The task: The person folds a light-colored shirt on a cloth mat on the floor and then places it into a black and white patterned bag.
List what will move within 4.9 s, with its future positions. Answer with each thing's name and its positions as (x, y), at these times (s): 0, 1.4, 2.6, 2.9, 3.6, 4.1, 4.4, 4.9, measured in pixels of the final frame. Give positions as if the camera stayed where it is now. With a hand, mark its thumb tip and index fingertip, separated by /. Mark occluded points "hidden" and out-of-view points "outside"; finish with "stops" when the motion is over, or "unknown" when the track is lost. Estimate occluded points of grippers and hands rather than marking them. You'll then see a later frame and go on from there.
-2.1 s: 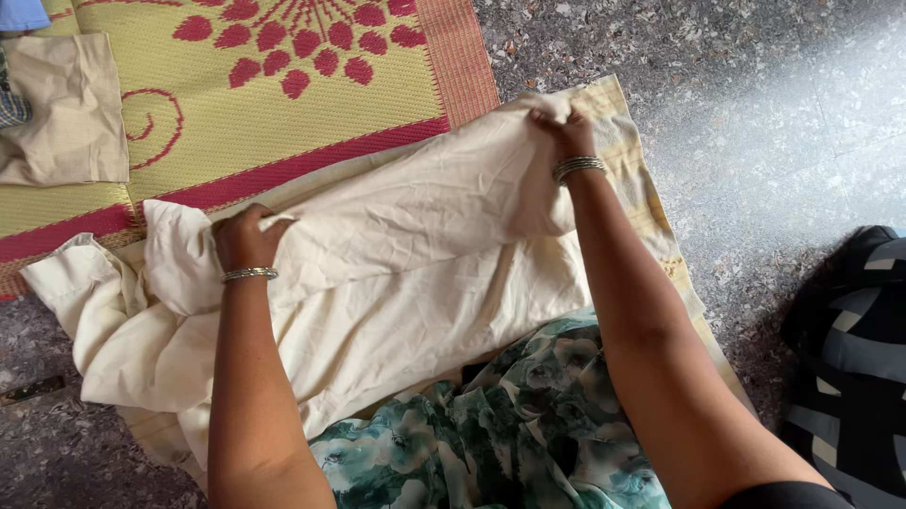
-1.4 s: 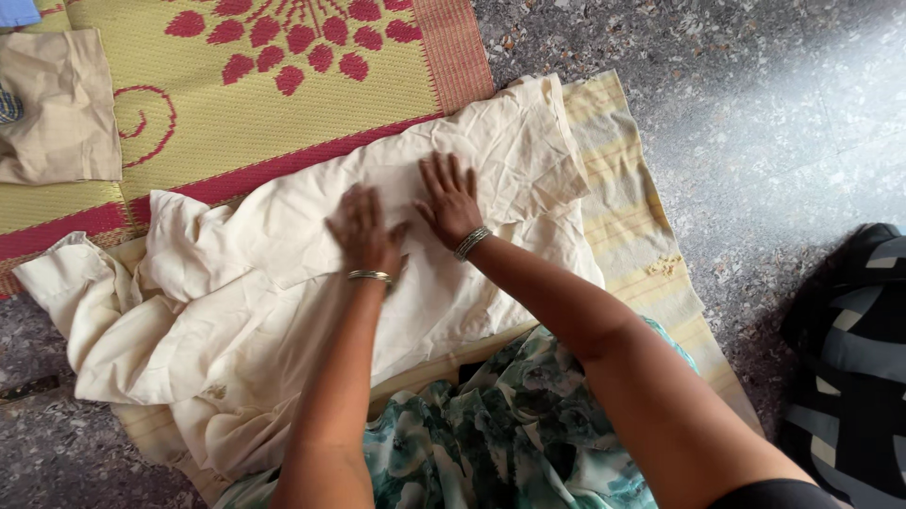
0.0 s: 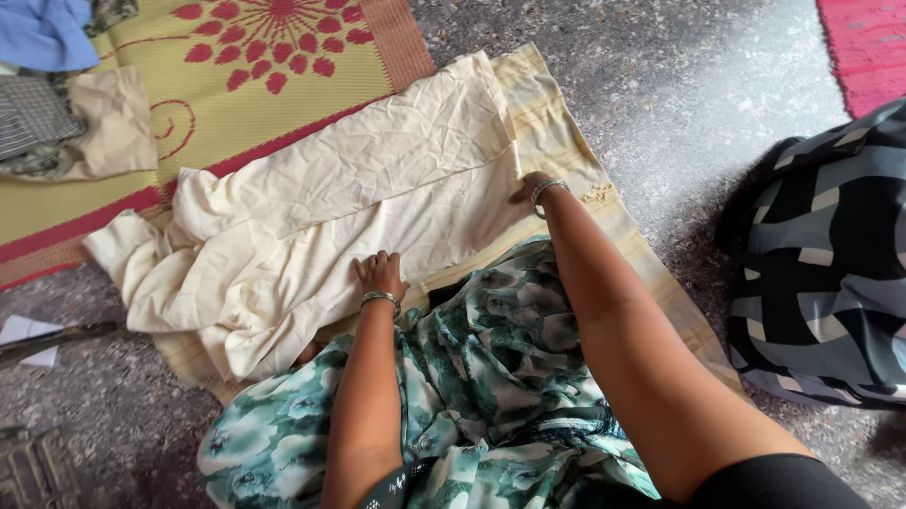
left hand: (409, 279)/(397, 257) (319, 214)/(321, 204) (252, 242)/(266, 220) (274, 218)/(255, 225) (252, 188)/(210, 177) (354, 203)/(319, 167) (404, 266)/(375, 224) (364, 281)/(358, 278)
right hand: (505, 205)/(521, 182) (474, 148)/(467, 148) (496, 119)/(487, 112) (496, 108)/(482, 111) (433, 105)/(448, 78) (444, 207)/(433, 173) (523, 190)/(524, 154) (437, 263)/(438, 244)

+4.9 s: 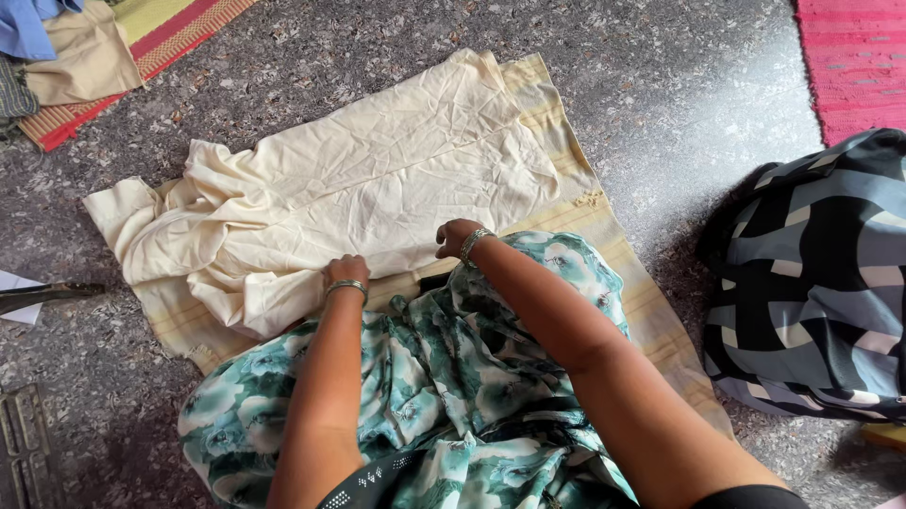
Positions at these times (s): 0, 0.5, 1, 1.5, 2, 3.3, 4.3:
cream long-sleeved shirt: (347, 201) (349, 188) (325, 189) (320, 187) (318, 175) (323, 175) (325, 167)
left hand: (364, 269)/(357, 266) (303, 274)/(309, 262) (309, 235)/(304, 232) (279, 235)/(276, 235) (280, 249)/(272, 235) (370, 215)/(364, 182) (369, 206)/(356, 173)
right hand: (436, 257)/(439, 240) (460, 255)/(444, 215) (420, 245)/(413, 198) (476, 199)/(475, 194) (547, 162)/(546, 164) (510, 128)/(526, 142) (473, 103)/(477, 92)

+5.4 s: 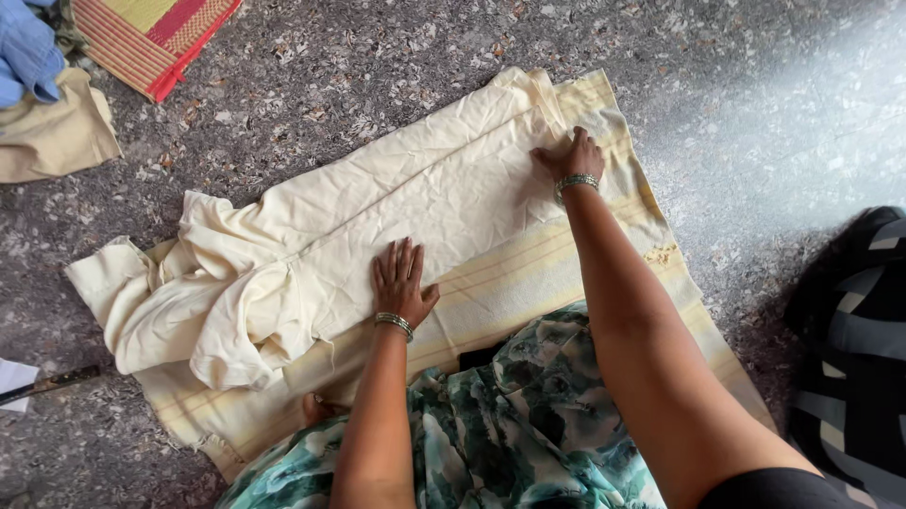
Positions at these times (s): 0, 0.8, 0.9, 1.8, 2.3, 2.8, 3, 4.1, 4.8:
cream long-sleeved shirt: (340, 238) (346, 233) (349, 233) (361, 258) (354, 262) (347, 257) (350, 261) (330, 276) (338, 269)
left hand: (437, 286)/(414, 246) (385, 276)/(391, 250) (383, 277)/(390, 250) (421, 280)/(390, 252) (370, 265)/(342, 238) (404, 256)/(375, 229) (401, 274)/(382, 244) (375, 282)/(333, 265) (382, 279)/(352, 267)
right hand: (532, 158)/(579, 131) (543, 146)/(547, 137) (545, 145)/(546, 135) (500, 175)/(530, 138) (448, 236)/(462, 196) (468, 218)/(482, 185) (411, 275)/(408, 240) (251, 403)/(234, 388) (322, 320)/(326, 265)

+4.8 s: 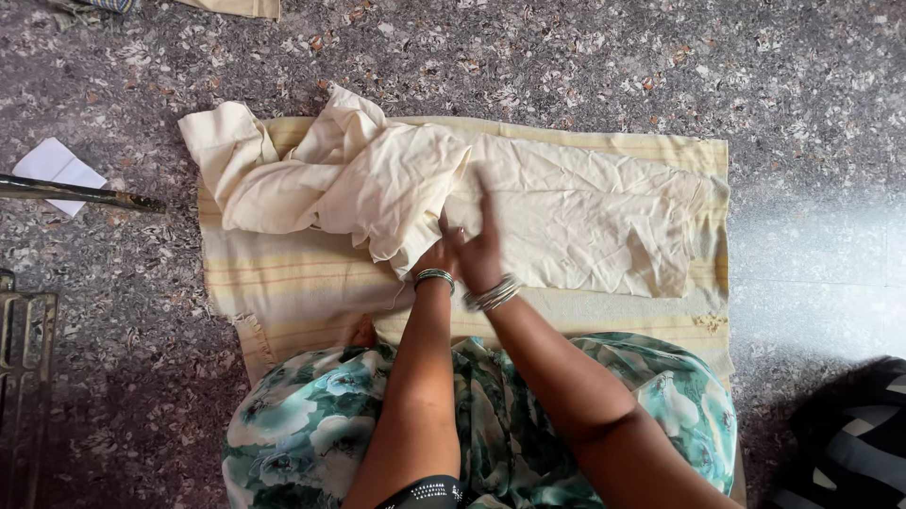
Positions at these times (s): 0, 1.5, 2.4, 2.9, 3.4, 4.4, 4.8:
cream long-sleeved shirt: (446, 198) (436, 195) (456, 183) (476, 188) (481, 190) (475, 196) (480, 202)
left hand: (462, 231)/(435, 210) (459, 230)/(435, 214) (409, 226)/(404, 224) (405, 227)/(412, 233) (377, 241)/(388, 233) (359, 252)/(363, 256) (458, 236)/(451, 220)
right hand: (441, 228)/(472, 179) (666, 232)/(660, 227) (656, 192)/(654, 187) (624, 171)/(648, 156) (593, 172)/(586, 169) (656, 250)/(663, 247) (653, 219)/(680, 216)

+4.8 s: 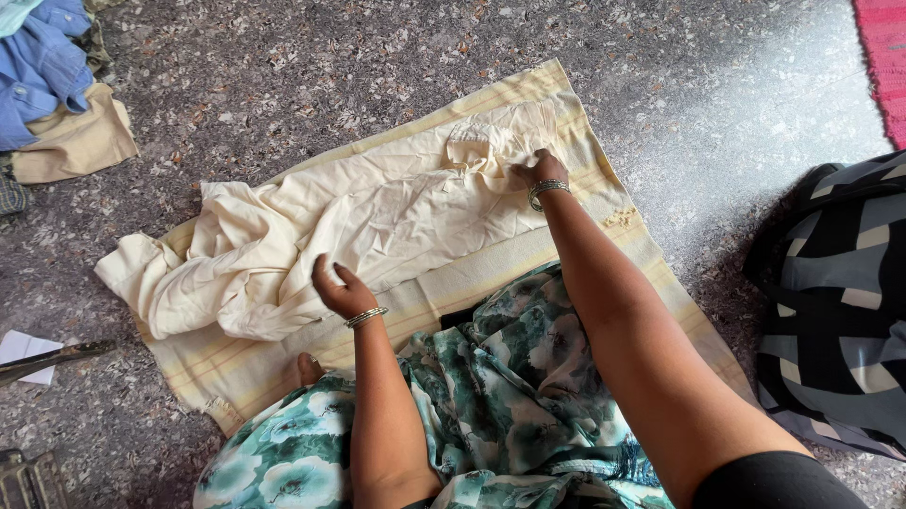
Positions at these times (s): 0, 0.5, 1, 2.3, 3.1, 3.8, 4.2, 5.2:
cream long-sleeved shirt: (347, 229) (343, 233) (339, 233) (331, 235) (324, 233) (326, 229) (331, 243) (323, 239)
left hand: (336, 267)/(323, 257) (368, 258)/(342, 244) (369, 265)/(338, 248) (373, 263)/(339, 245) (373, 262)/(339, 243) (361, 254)/(319, 245) (431, 239)/(409, 211) (412, 239)/(389, 211)
right hand: (512, 169)/(537, 155) (567, 156)/(569, 150) (520, 155)/(536, 142) (545, 163)/(548, 151) (531, 233)/(524, 181) (559, 169)/(559, 158) (426, 221)/(426, 186) (417, 237)/(419, 198)

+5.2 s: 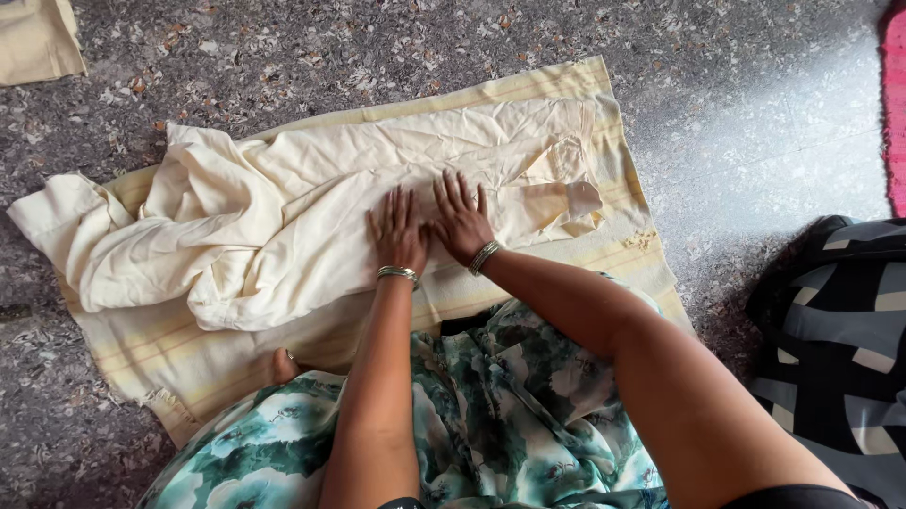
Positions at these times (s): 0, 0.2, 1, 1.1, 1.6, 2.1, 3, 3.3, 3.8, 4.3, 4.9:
cream long-sleeved shirt: (326, 212) (323, 209) (321, 225) (321, 229) (344, 221) (360, 209) (355, 211) (357, 213) (354, 204) (360, 213) (363, 220)
left hand: (424, 224)/(403, 189) (408, 228)/(381, 194) (147, 250)/(99, 295) (148, 258)/(119, 313) (304, 190)/(265, 185) (313, 224)/(299, 211) (322, 239)/(298, 211) (361, 240)/(337, 219) (312, 223)/(286, 210) (281, 204)/(256, 190) (241, 182)/(241, 193)
right hand: (430, 222)/(438, 179) (438, 216)/(452, 174) (400, 230)/(410, 183) (371, 253)/(376, 203) (405, 169)/(387, 164) (371, 195)/(390, 146) (544, 155)/(535, 143) (513, 128)/(527, 114) (542, 112)/(555, 77) (554, 135)/(579, 121) (537, 168)/(543, 151)

